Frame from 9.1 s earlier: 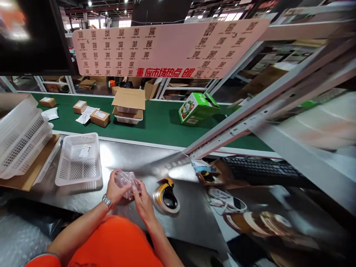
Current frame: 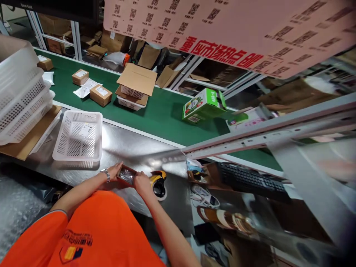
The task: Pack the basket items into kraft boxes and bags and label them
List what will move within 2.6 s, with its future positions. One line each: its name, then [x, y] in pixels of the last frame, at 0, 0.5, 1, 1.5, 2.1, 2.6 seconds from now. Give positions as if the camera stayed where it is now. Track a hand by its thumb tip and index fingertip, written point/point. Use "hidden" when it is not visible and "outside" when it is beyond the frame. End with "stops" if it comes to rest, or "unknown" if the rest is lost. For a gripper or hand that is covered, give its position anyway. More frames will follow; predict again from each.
left hand: [120, 182]/[125, 164] [119, 182]/[125, 164] [120, 182]/[125, 164] [119, 182]/[124, 163] [123, 183]/[122, 173] [123, 177]/[125, 169]
right hand: [135, 179]/[134, 179] [134, 181]/[131, 180] [133, 183]/[129, 176] [134, 184]/[130, 178] [129, 175]/[130, 174] unknown

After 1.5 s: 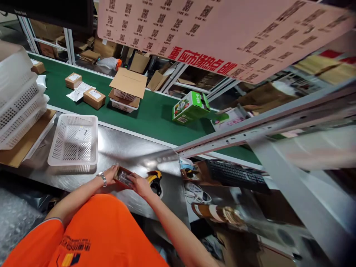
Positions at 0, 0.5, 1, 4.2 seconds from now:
yellow tape dispenser: [154, 182] [154, 182] [154, 182] [133, 187]
left hand: [117, 183]/[120, 164] [120, 184]/[119, 174] [120, 178]/[122, 170] unknown
right hand: [131, 184]/[127, 178] [126, 175]/[127, 175] unknown

